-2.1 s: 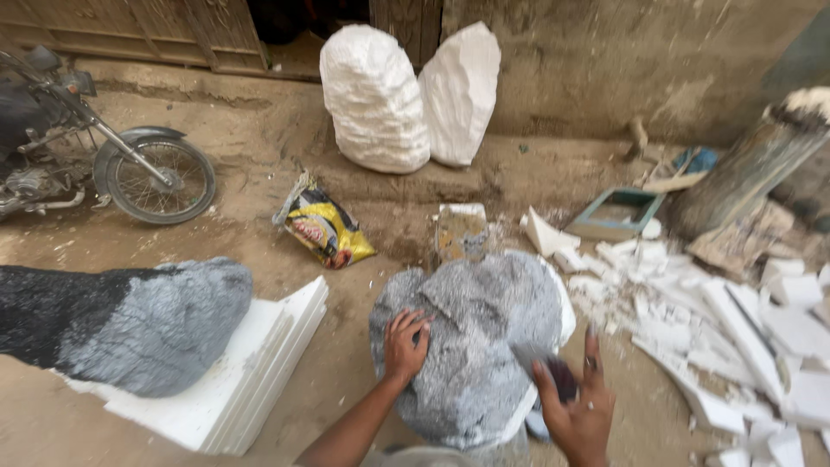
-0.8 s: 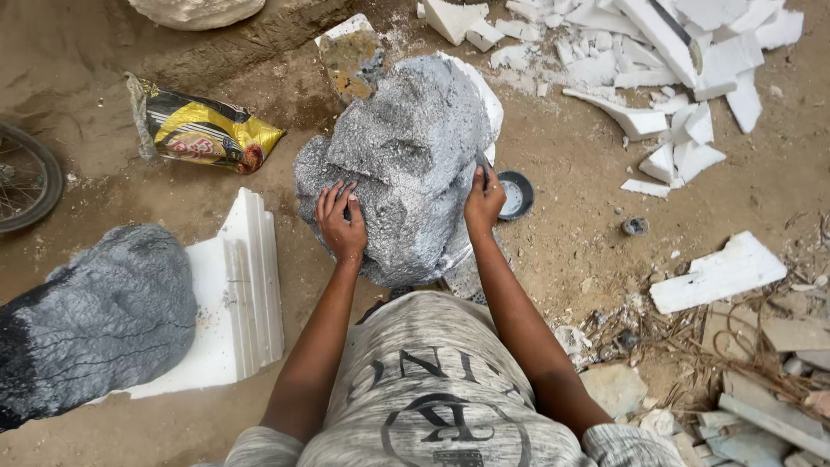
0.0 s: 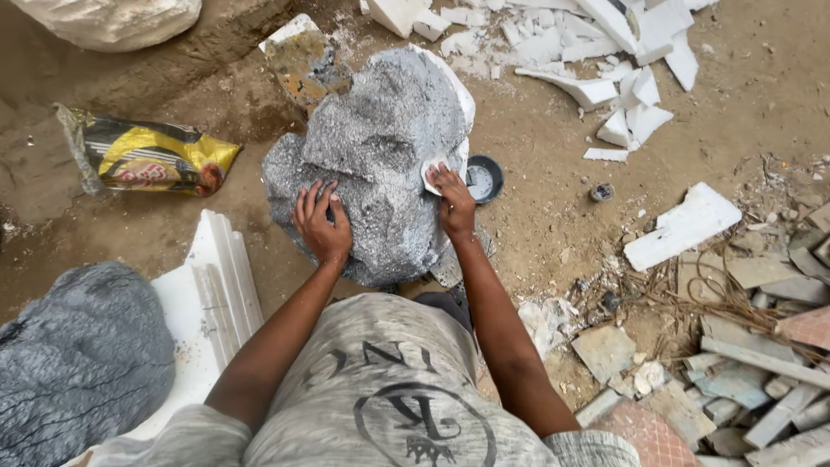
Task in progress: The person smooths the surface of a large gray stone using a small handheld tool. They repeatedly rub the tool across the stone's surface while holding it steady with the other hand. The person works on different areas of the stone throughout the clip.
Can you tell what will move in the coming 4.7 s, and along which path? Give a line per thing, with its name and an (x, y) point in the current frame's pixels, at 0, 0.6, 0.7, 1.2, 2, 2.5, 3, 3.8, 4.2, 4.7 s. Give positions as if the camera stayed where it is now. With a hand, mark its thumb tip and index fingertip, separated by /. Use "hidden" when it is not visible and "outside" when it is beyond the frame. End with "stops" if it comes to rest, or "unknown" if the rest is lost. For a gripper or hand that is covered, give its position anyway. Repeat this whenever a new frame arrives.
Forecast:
small flat gray-white smoothing pad: (434, 175) (432, 175) (436, 174) (411, 177) (405, 138) (465, 148) (386, 170) (388, 168) (392, 167) (382, 175)
left hand: (333, 196)/(333, 185) (336, 189)/(336, 179) (332, 189)/(332, 178) (342, 179)/(341, 173) (345, 177)/(344, 170) (345, 175)/(342, 166) (310, 157)/(285, 144) (318, 144)/(312, 142) (286, 146)/(283, 149) (272, 176)/(254, 166)
right hand: (448, 189)/(431, 180) (441, 189)/(423, 179) (447, 186)/(428, 179) (426, 195)/(403, 183) (431, 157)/(410, 145) (465, 153)/(463, 140) (402, 184)/(377, 182) (407, 183)/(377, 179) (410, 182)/(381, 178) (401, 192)/(372, 189)

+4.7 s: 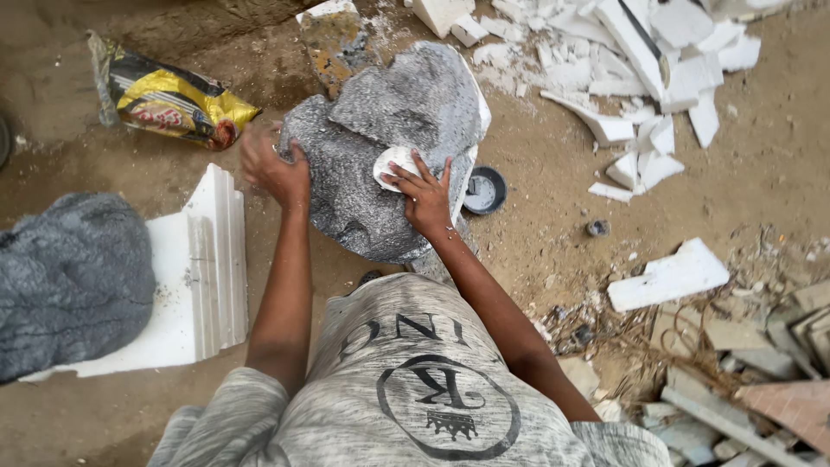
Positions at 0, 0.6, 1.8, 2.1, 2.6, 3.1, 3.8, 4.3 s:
small flat gray-white smoothing pad: (396, 167) (391, 169) (482, 185) (438, 177) (430, 175) (423, 170) (418, 195) (431, 221)
left hand: (289, 145)/(274, 132) (268, 124)/(270, 123) (374, 149)/(369, 121) (370, 146)/(363, 120) (371, 141)/(363, 116) (360, 141)/(352, 116) (356, 148)/(348, 123) (354, 149)/(344, 125)
right hand: (410, 187)/(383, 178) (407, 187)/(379, 178) (481, 181)/(482, 171) (437, 175)/(437, 165) (431, 176)/(422, 171) (428, 173)/(420, 168) (435, 198)/(426, 191) (441, 218)/(433, 213)

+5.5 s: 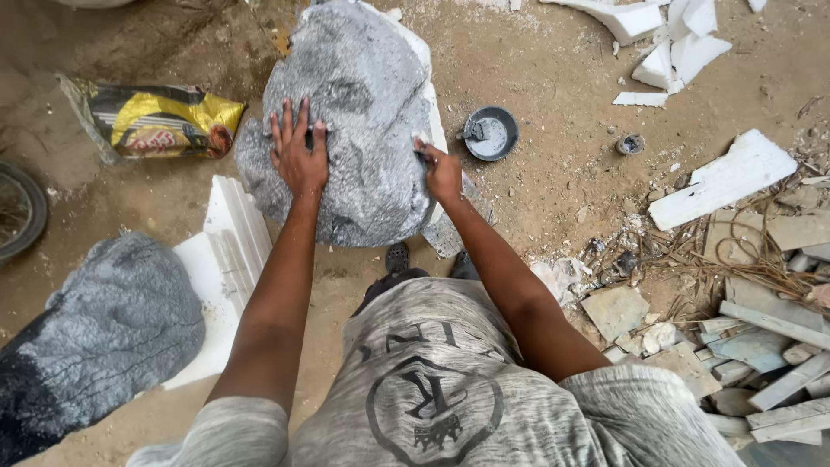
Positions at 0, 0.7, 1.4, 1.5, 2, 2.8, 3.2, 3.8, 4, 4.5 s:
small flat gray-white smoothing pad: (423, 152) (466, 152) (426, 173) (451, 193) (455, 149) (418, 177) (415, 172) (435, 196) (444, 180) (450, 178)
left hand: (324, 121)/(307, 100) (321, 122)/(303, 101) (322, 129)/(305, 109) (315, 130)/(296, 109) (310, 129)/(292, 110) (305, 128)/(286, 110) (296, 135)/(278, 119) (314, 114)/(293, 97) stops
right hand: (427, 152)/(416, 138) (468, 160)/(458, 143) (435, 178)/(425, 164) (456, 192)/(444, 177) (454, 163)/(438, 146) (434, 181)/(419, 169) (421, 173)/(416, 172) (453, 190)/(448, 192) (448, 174)/(444, 177) (447, 169)/(444, 173)

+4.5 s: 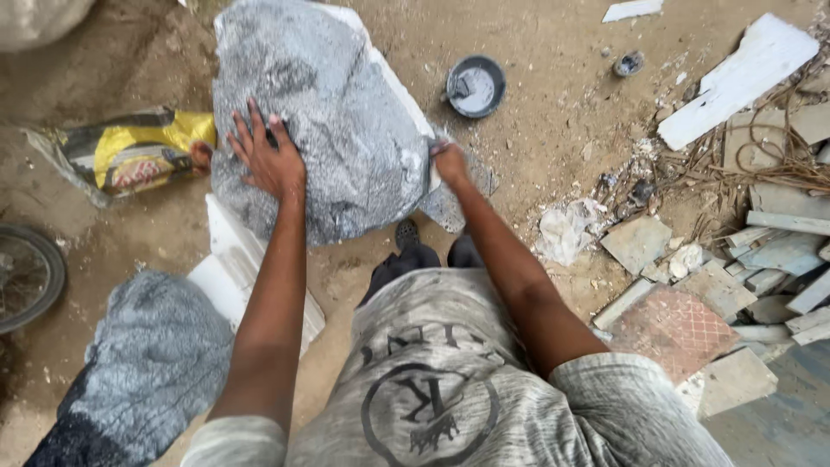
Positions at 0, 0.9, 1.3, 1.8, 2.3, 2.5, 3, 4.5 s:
large gray textured stone: (322, 122) (317, 128) (326, 120) (326, 123) (309, 137) (307, 136) (312, 129) (315, 128)
small flat gray-white smoothing pad: (437, 145) (461, 182) (432, 191) (459, 163) (374, 97) (364, 135) (353, 124) (366, 93)
left hand: (275, 112)/(248, 97) (267, 113)/(240, 103) (283, 98)/(257, 87) (279, 123)/(256, 107) (255, 159)/(233, 143) (246, 168)/(225, 153) (267, 144)/(245, 131) (275, 149)/(253, 139)
right hand: (432, 137)/(431, 141) (452, 174)/(447, 176) (445, 181)/(440, 179) (466, 160)/(458, 160) (377, 94)/(363, 78) (365, 128)/(353, 133) (362, 132)/(347, 128) (375, 97)/(362, 92)

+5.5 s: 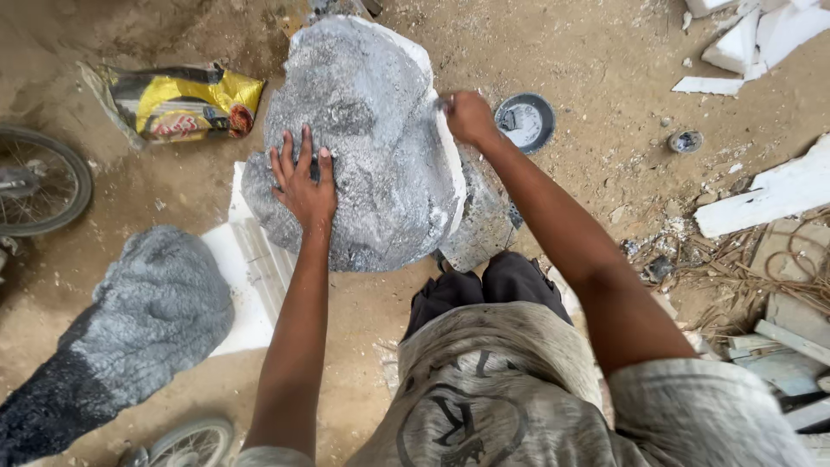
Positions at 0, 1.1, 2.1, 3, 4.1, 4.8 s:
small flat gray-white smoothing pad: (445, 104) (414, 160) (424, 110) (420, 154) (421, 145) (453, 156)
left hand: (330, 149)/(310, 131) (327, 156)/(309, 139) (339, 144)/(320, 126) (338, 149)/(319, 133) (316, 171)/(297, 154) (308, 175)/(287, 155)
right hand: (440, 100)/(426, 99) (423, 149)/(414, 152) (414, 94)/(424, 107) (425, 149)/(420, 157) (423, 151)/(416, 153) (456, 146)/(452, 162)

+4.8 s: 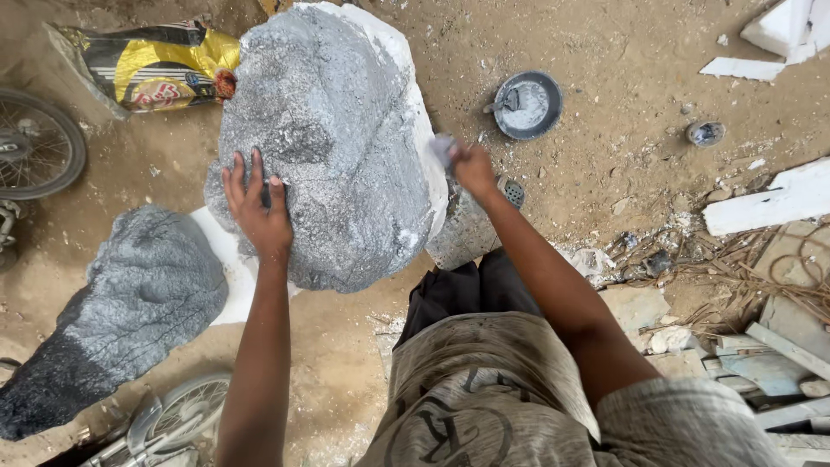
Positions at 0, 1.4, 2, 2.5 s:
small flat gray-white smoothing pad: (442, 149) (421, 110) (425, 101) (447, 85)
right hand: (446, 139)/(441, 155) (419, 102)/(412, 92) (425, 93)/(423, 90) (445, 76)/(442, 78)

